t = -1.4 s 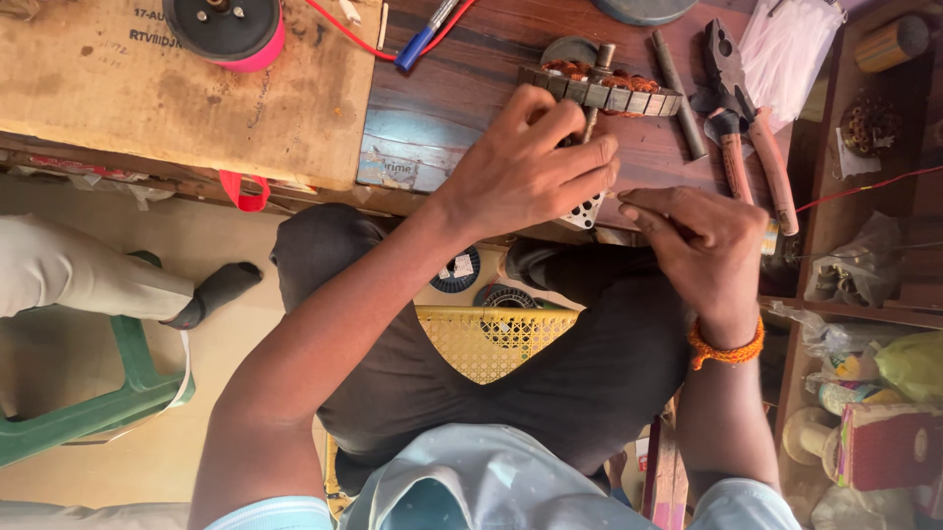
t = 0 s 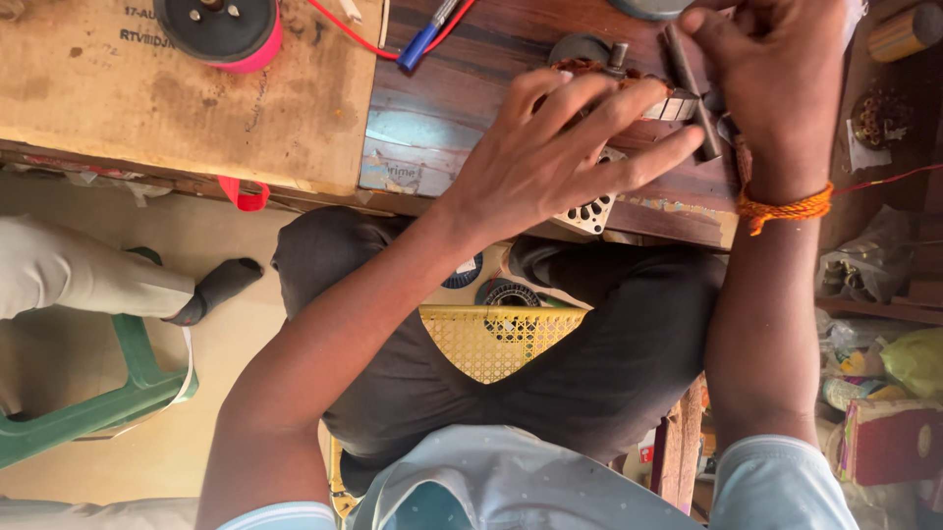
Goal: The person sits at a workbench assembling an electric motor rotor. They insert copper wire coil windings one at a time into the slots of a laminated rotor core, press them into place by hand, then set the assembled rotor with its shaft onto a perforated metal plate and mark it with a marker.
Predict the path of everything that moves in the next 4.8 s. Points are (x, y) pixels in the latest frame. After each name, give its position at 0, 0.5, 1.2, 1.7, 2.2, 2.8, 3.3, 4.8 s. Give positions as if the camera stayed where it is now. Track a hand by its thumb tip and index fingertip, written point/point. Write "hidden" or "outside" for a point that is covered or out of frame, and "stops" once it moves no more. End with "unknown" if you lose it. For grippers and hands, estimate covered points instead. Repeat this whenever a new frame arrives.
grey marker pen with blue end: (443, 12) (443, 12) (443, 12) (443, 12) (443, 12) outside outside (807, 164)
blue marker cap: (417, 47) (417, 47) (417, 47) (417, 47) (417, 47) (403, 45) (460, 15) (596, 56)
copper-wound rotor with shaft: (614, 94) (611, 90) (622, 102) (610, 93) (610, 93) (610, 93) (610, 93) (638, 103)
left hand: (609, 135)/(677, 129) (610, 123)/(712, 65) (593, 116)/(654, 35) (534, 101)/(530, 7) (369, 0)/outside (415, 43)/outside (492, 46)/(482, 7) (616, 146)/(638, 71)
right hand: (696, 20)/(702, 22) (757, 105)/(772, 98) (615, 187)/(616, 186) (544, 327)/(536, 315) (467, 410)/(457, 400) (476, 400)/(462, 380) (517, 356)/(515, 326) (707, 156)/(745, 122)

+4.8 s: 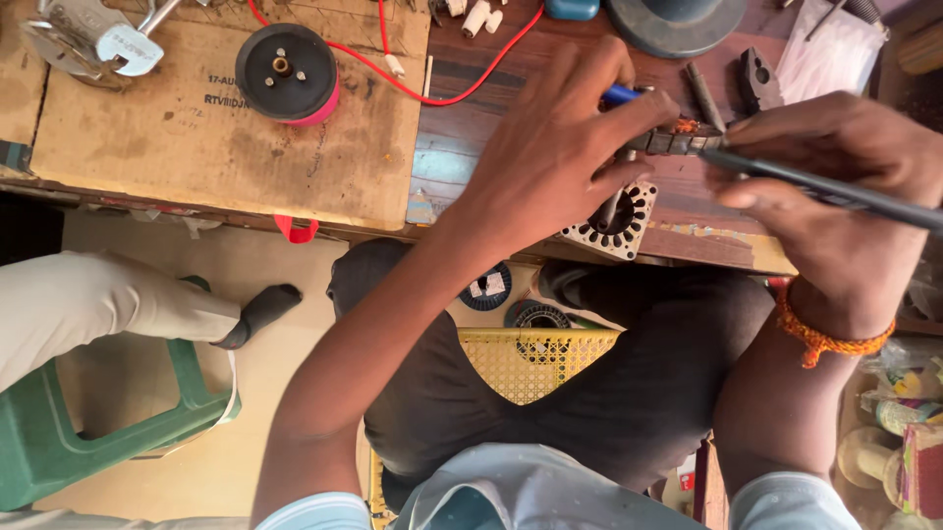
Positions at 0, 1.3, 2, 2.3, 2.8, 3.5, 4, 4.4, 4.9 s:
grey marker pen with blue end: (832, 190) (813, 183) (810, 204) (809, 196) (805, 193) (708, 238) (687, 257) (700, 259) (471, 49)
blue marker cap: (622, 97) (588, 116) (588, 124) (588, 123) (588, 121) (592, 168) (597, 192) (607, 200) hidden
copper-wound rotor with shaft: (663, 138) (641, 140) (647, 146) (647, 146) (650, 143) (641, 137) stops
left hand: (644, 177)/(663, 111) (625, 156)/(638, 80) (650, 167)/(651, 129) (650, 168)/(647, 129) (621, 169)/(652, 123) (567, 159)/(646, 118) (578, 186)/(653, 161) (584, 196)/(664, 158) (433, 92)/(433, 52)
right hand: (733, 185)/(768, 152) (735, 177)/(749, 159) (701, 175)/(713, 162) (700, 169)/(718, 165) (717, 175)/(734, 166) (634, 209)/(672, 195) (600, 232)/(638, 216) (613, 234)/(649, 212) (780, 147)/(767, 158)

